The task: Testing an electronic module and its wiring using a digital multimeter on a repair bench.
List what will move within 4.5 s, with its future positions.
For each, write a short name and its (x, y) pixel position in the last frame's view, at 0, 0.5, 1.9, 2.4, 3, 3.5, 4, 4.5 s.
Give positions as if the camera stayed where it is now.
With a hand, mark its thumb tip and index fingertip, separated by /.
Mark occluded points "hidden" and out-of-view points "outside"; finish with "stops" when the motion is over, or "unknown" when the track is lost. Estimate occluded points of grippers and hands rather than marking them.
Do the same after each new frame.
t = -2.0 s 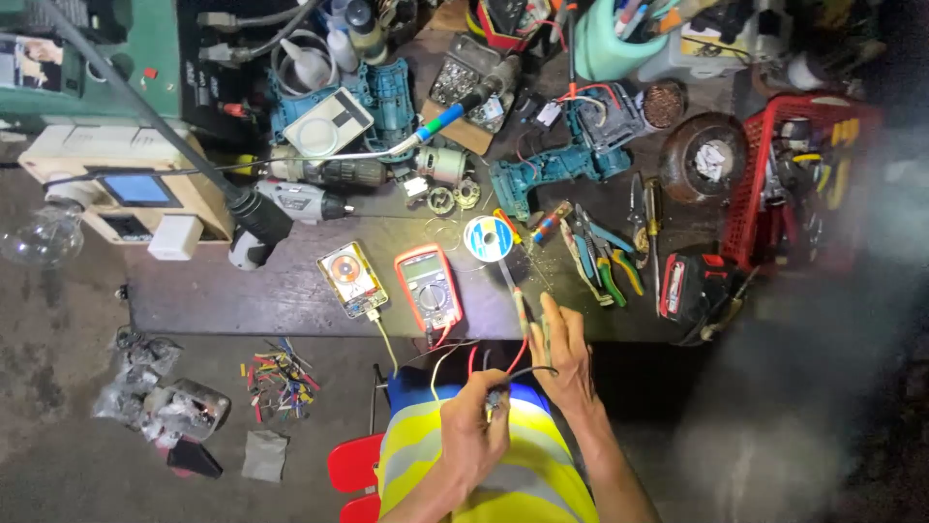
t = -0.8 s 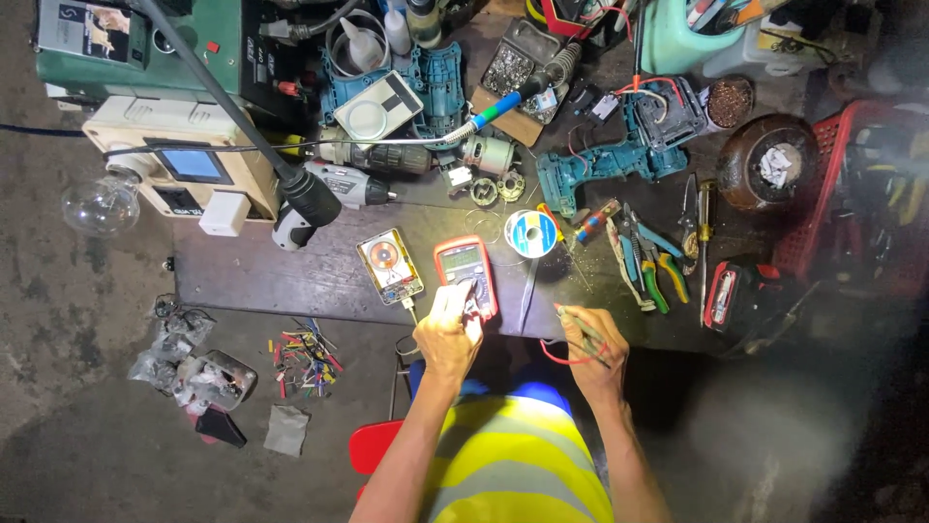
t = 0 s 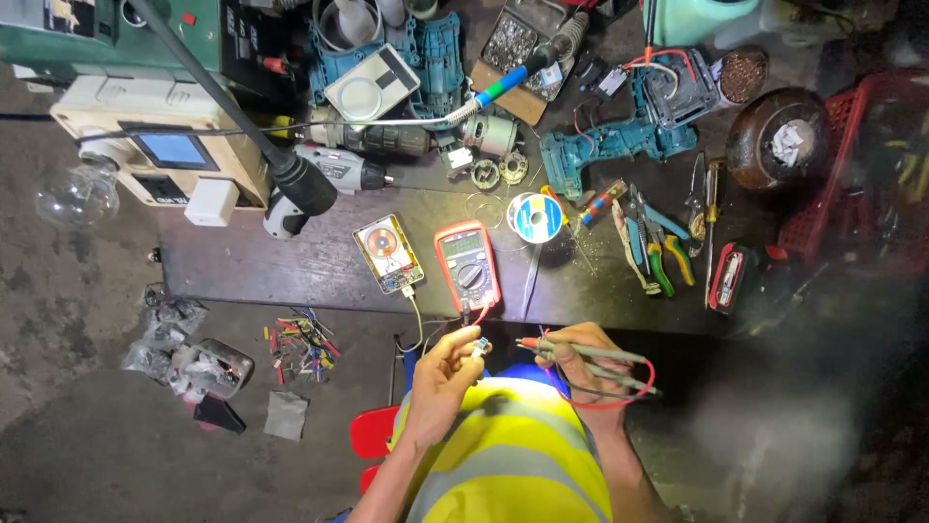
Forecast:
pair of multimeter test probes: (588, 363) (559, 364) (550, 374) stops
left hand: (478, 360)/(481, 330) (482, 368)/(481, 351) (484, 373)/(480, 354) stops
right hand: (558, 342)/(549, 337) (522, 346)/(518, 350) (510, 355)/(505, 357) (507, 356)/(506, 361) (506, 356)/(503, 365) (506, 352)/(500, 362) stops

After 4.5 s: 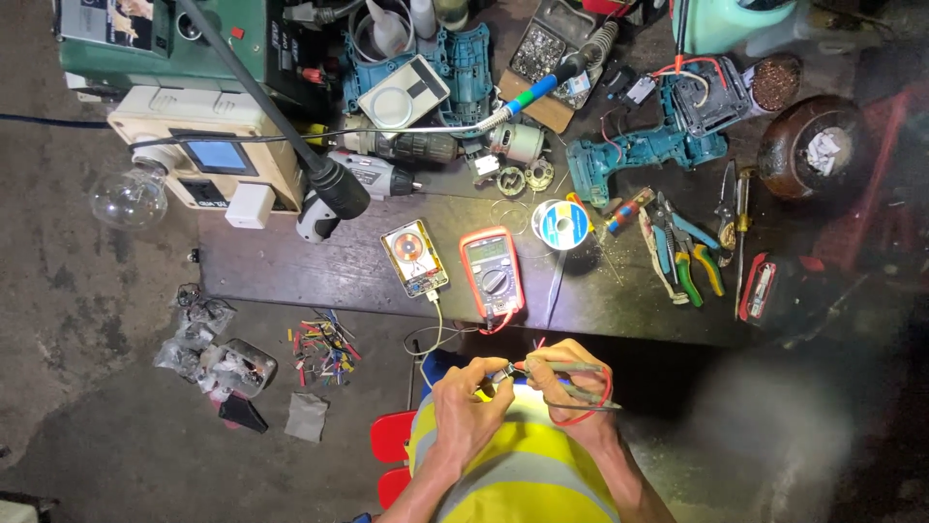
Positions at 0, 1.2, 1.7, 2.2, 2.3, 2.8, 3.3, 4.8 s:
pair of multimeter test probes: (572, 381) (570, 380) (570, 382) (569, 378) (566, 375) (558, 385) (562, 389) (581, 403)
left hand: (504, 381)/(506, 367) (503, 385)/(506, 369) (502, 386)/(506, 371) (501, 388)/(503, 374) (500, 386)/(502, 368) (495, 390)/(501, 378) (496, 389)/(499, 373) (491, 378)/(505, 403)
right hand: (532, 360)/(523, 364) (534, 362)/(525, 363) (533, 364)/(525, 367) (533, 368)/(524, 377) (531, 360)/(521, 367) (524, 369)/(516, 368) (524, 371)/(516, 373) (535, 387)/(531, 381)

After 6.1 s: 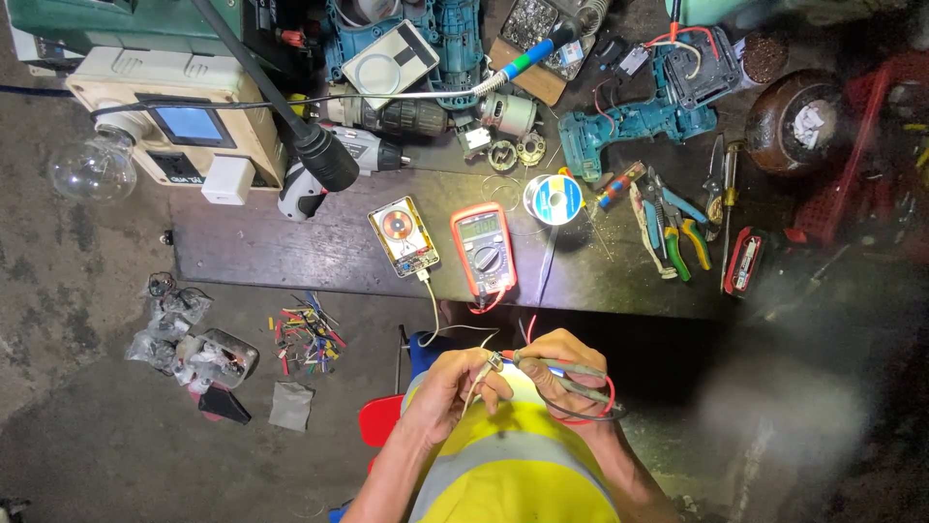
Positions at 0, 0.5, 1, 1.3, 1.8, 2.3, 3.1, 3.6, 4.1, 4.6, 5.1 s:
pair of multimeter test probes: (569, 376) (566, 378) (566, 379) (568, 379) (570, 374) (577, 379) (555, 409) (544, 371) (571, 346) (593, 311) (634, 280)
small electronic module: (495, 360) (495, 362) (495, 362) (496, 361) (493, 352) (486, 339) (496, 404) (507, 409) (514, 404) (500, 368) (496, 363)
white USB cable: (436, 328) (435, 330) (435, 330) (435, 330) (427, 321) (429, 324) (442, 331) (441, 332) (460, 336) (446, 328) (438, 320)
left hand: (486, 353)/(504, 390) (485, 358)/(496, 378) (484, 361)/(499, 378) (488, 358)/(500, 374) (493, 363)/(487, 352) (507, 368)/(496, 316) (521, 416)/(515, 417) (530, 404)/(519, 408) (547, 425)/(542, 391) (500, 380)/(504, 350) (495, 375)/(497, 360)
right hand: (522, 361)/(519, 359) (520, 362)/(518, 364) (520, 362)/(521, 367) (523, 362)/(519, 366) (536, 365)/(530, 352) (535, 374)/(534, 349) (562, 452)/(537, 333) (599, 370)/(587, 380) (588, 326)/(569, 325) (587, 292)/(586, 278) (603, 265)/(607, 267)

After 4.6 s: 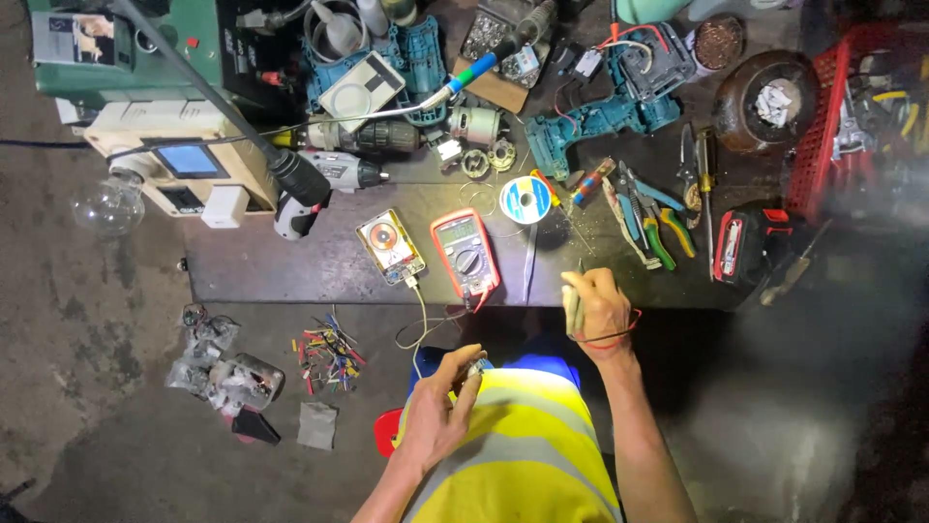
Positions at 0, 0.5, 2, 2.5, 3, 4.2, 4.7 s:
pair of multimeter test probes: (573, 308) (608, 275) (531, 374) (530, 371) (531, 369) stops
left hand: (477, 377)/(482, 349) (476, 374)/(478, 360) (474, 385)/(473, 367) stops
right hand: (567, 290)/(564, 277) (580, 262)/(585, 265) (504, 364)/(500, 366) (501, 366)/(499, 362) (500, 364)/(498, 362) (497, 360)/(497, 362) (497, 357)/(497, 364)

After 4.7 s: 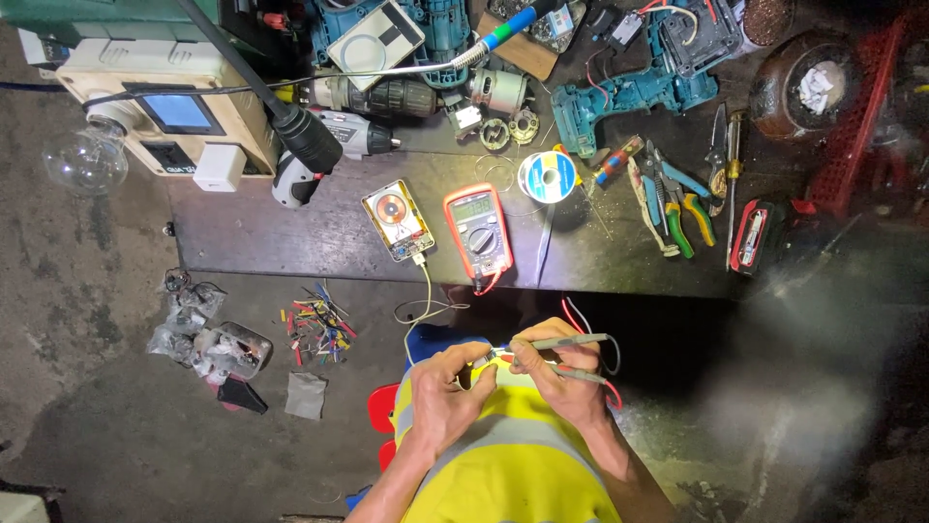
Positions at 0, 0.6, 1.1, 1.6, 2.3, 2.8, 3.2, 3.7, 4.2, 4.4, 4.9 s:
pair of multimeter test probes: (562, 356) (563, 356) (562, 356) (561, 354) (570, 352) (632, 221) (642, 235) stops
small electronic module: (491, 354) (491, 355) (491, 356) (491, 354) (485, 354) (384, 308) (400, 310) (416, 328) (456, 297) (455, 291) (442, 302)
white USB cable: (428, 307) (427, 305) (424, 308) (424, 309) (422, 309) (419, 298) (412, 287) (412, 295) (410, 279) stops
left hand: (489, 368)/(489, 352) (489, 368)/(488, 352) (488, 368)/(487, 353) (488, 366)/(485, 351) (485, 368)/(485, 351) (390, 321)/(378, 301) (406, 319)/(403, 305) (412, 321)/(420, 314) (448, 282)/(457, 282) (445, 278)/(455, 280) (439, 302)/(453, 296)
right hand: (515, 343)/(514, 350) (513, 347)/(513, 347) (513, 347)/(511, 347) (511, 345)/(510, 346) (519, 344)/(514, 351) (664, 202)/(627, 212) (509, 311)/(507, 305) (430, 345)/(439, 360) (469, 320)/(467, 307) (466, 317)/(463, 305) (451, 323)/(446, 321)

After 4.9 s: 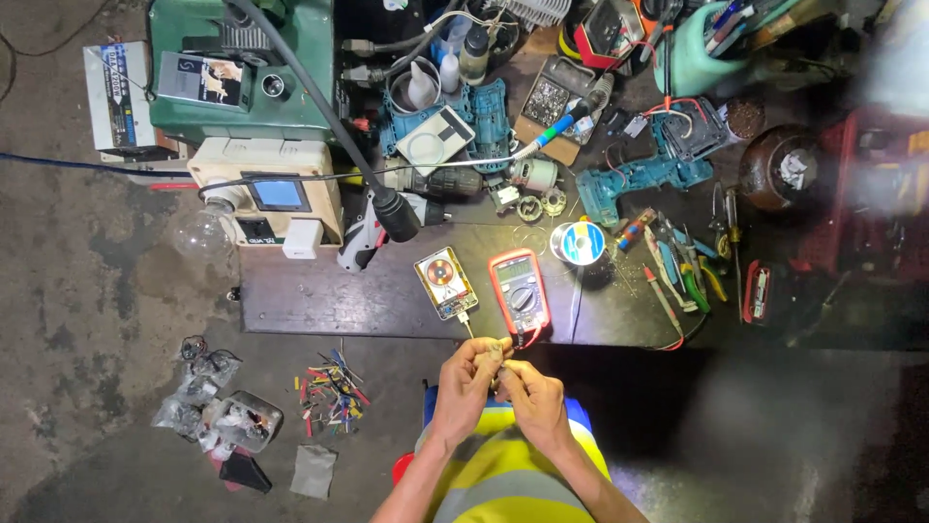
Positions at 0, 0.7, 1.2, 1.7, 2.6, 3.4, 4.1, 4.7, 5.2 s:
small electronic module: (496, 353) (495, 355) (494, 362) (493, 375) (461, 285) (489, 249) stops
white USB cable: (470, 333) (479, 334) (488, 338) (491, 340) (486, 339) (475, 343) (434, 326) (431, 325) (425, 325)
open power bank with copper coil: (446, 282) (446, 282) (446, 282) (446, 282) (446, 282) (446, 282) (432, 280) stops
left hand: (498, 351)/(507, 346) (496, 349)/(504, 349) (489, 362)/(500, 367) (491, 381)/(505, 369) (469, 291)/(470, 284) (463, 329)/(446, 335) (430, 331)/(424, 328) (428, 332)/(423, 335) (426, 340)/(421, 343)
right hand: (503, 373)/(496, 372) (504, 378)/(497, 378) (507, 389)/(504, 383) (499, 393)/(504, 378) (503, 367)/(492, 370) (487, 318)/(489, 317) (449, 322)/(461, 280) (438, 321)/(448, 278) (415, 324)/(463, 276)

